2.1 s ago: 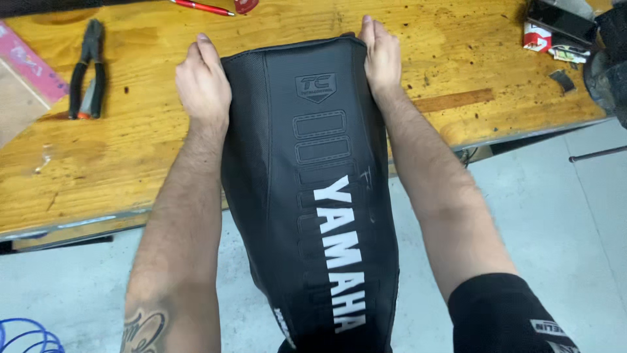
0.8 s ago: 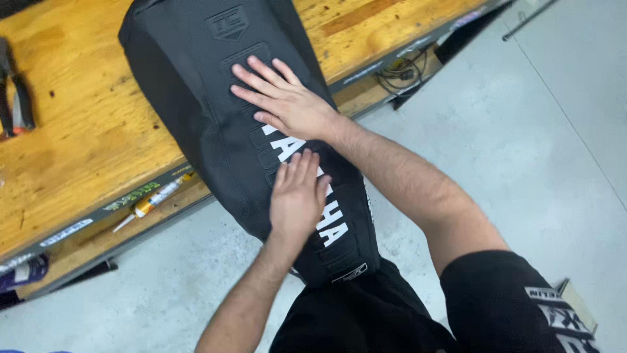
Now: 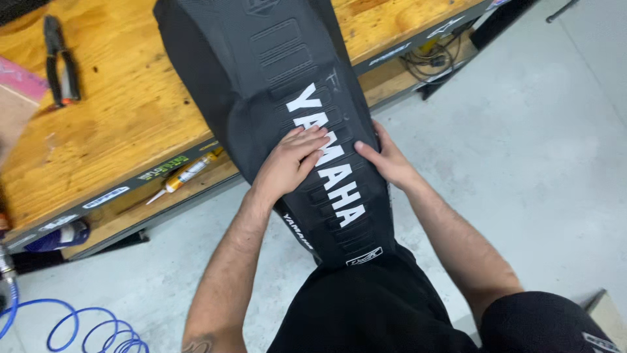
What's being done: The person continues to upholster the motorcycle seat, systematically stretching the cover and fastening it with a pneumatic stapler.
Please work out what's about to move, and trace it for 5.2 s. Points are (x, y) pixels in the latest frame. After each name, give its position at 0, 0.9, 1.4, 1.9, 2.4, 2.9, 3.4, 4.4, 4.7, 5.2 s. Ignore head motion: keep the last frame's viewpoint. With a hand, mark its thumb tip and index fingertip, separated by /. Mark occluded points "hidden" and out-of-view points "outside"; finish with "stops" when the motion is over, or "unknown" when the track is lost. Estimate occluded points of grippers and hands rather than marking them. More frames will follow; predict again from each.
left hand: (323, 156)/(331, 143) (252, 185)/(257, 190) (259, 191)/(264, 196) (266, 178)/(272, 180) (275, 175)/(282, 180) (265, 177)/(273, 184) (251, 173)/(269, 180) (259, 174)/(271, 176) (255, 176)/(272, 178) (249, 178)/(275, 182)
right hand: (354, 146)/(372, 125) (290, 200)/(288, 139) (285, 204)/(288, 139) (305, 185)/(292, 141) (324, 174)/(295, 148) (324, 173)/(299, 147) (325, 171)/(299, 147) (370, 161)/(363, 152) (373, 153)/(365, 156) (381, 147)/(372, 144)

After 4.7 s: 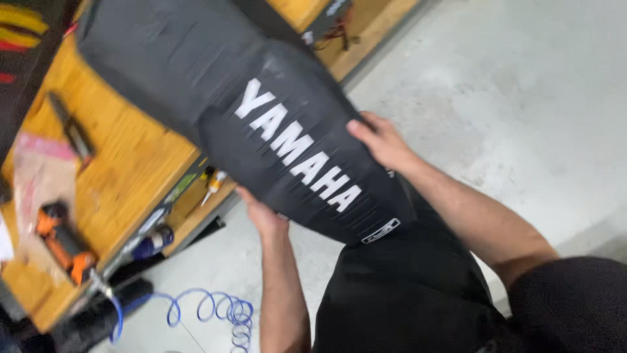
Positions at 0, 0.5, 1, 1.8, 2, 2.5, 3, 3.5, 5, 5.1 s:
motorcycle seat with black Yamaha cover: (245, 103) (257, 96) (254, 96) (154, 27) (152, 23) outside outside (143, 4) (175, 27) (173, 23)
left hand: (240, 183)/(264, 176) (234, 187)/(263, 182) (226, 173)/(257, 180) (188, 79)/(173, 97) (206, 84)/(189, 98) (125, 16)/(121, 46) outside/(70, 2) (190, 62)/(169, 77) (231, 111)/(225, 106) (234, 111)/(228, 107)
right hand: (348, 127)/(349, 126) (363, 112)/(358, 108) (369, 120)/(377, 89) (257, 21)/(275, 7) (280, 19)/(287, 12) outside outside outside (239, 105)/(239, 92) (233, 110)/(228, 93)

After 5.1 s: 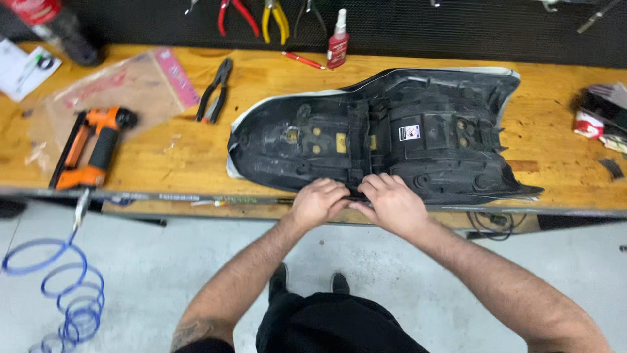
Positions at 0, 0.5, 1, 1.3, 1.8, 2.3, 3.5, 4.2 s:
motorcycle seat with black Yamaha cover: (377, 137) (367, 140) (369, 140) (370, 143) (371, 141) (373, 138) (378, 139) (394, 139)
orange pneumatic stapler with blue hose: (93, 148) (93, 148) (93, 148) (93, 148) (93, 148) (93, 148) (79, 170) (331, 213)
left hand: (350, 206)/(349, 200) (352, 210)/(358, 184) (350, 203)/(350, 195) (355, 196)/(354, 191) (348, 196)/(343, 185) (283, 181)/(276, 186) (95, 218)/(95, 210) (341, 211)/(329, 215)
right hand: (357, 210)/(363, 196) (355, 209)/(366, 207) (363, 206)/(375, 209) (362, 197)/(367, 192) (353, 206)/(354, 201) (354, 207)/(361, 202) (373, 210)/(353, 200) (363, 210)/(359, 209)

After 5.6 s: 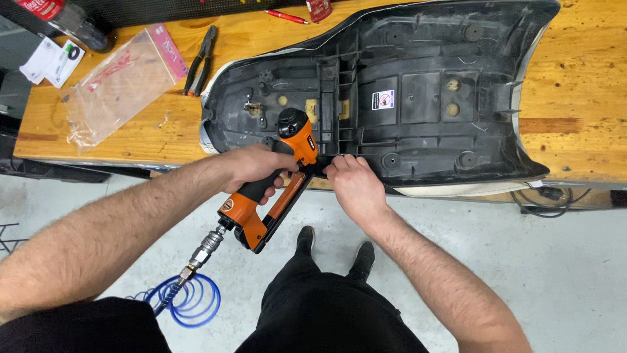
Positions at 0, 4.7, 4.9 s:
motorcycle seat with black Yamaha cover: (372, 100) (373, 63) outside
orange pneumatic stapler with blue hose: (271, 179) hidden (129, 109)
left hand: (300, 175)/(290, 182) (274, 127)/(262, 138) (167, 168)/(196, 199)
right hand: (338, 178)/(334, 177) outside/(556, 84) outside

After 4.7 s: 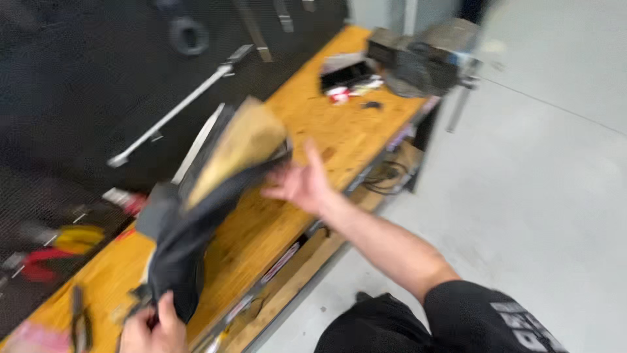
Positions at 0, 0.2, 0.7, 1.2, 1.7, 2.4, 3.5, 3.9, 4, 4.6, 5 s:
motorcycle seat with black Yamaha cover: (201, 211) (93, 216) (242, 315) (267, 334) (267, 301) (258, 310) (264, 306) (272, 309) (268, 315) (265, 312) (258, 318)
left hand: (157, 304)/(153, 321) outside outside outside outside outside outside outside outside (160, 279)/(143, 297) (162, 290)/(157, 288)
right hand: (315, 149)/(275, 156) (312, 182)/(285, 146) (305, 313)/(313, 291) outside/(342, 341) outside outside/(350, 346) outside/(351, 322) (352, 325)/(351, 301) (335, 304)/(336, 276) (241, 216)/(235, 198) (234, 216)/(224, 200)

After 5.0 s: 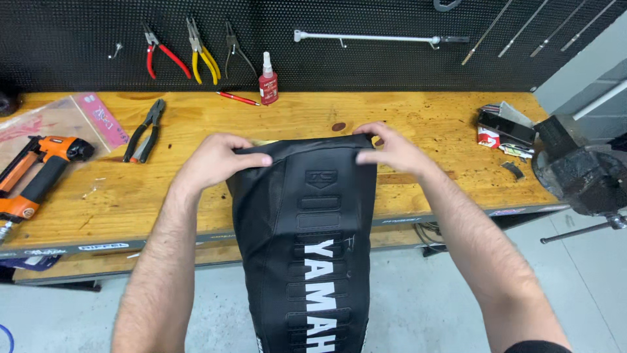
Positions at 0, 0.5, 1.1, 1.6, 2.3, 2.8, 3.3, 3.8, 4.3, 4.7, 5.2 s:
left hand: (274, 169)/(263, 163) (291, 186)/(283, 181) (254, 153)/(251, 157) (258, 126)/(239, 148) (264, 135)/(251, 145) (246, 162)/(241, 180) (247, 160)/(242, 158) (233, 145)/(230, 153) (232, 135)/(233, 146) (250, 140)/(250, 146) (253, 143)/(253, 151)
right hand: (359, 159)/(357, 138) (357, 159)/(374, 154) (339, 150)/(353, 154) (325, 122)/(347, 126) (322, 117)/(324, 113) (314, 153)/(346, 113) (362, 153)/(358, 153) (364, 142)/(364, 142) (358, 134)/(358, 141) (355, 135)/(351, 144) (349, 136)/(346, 141)

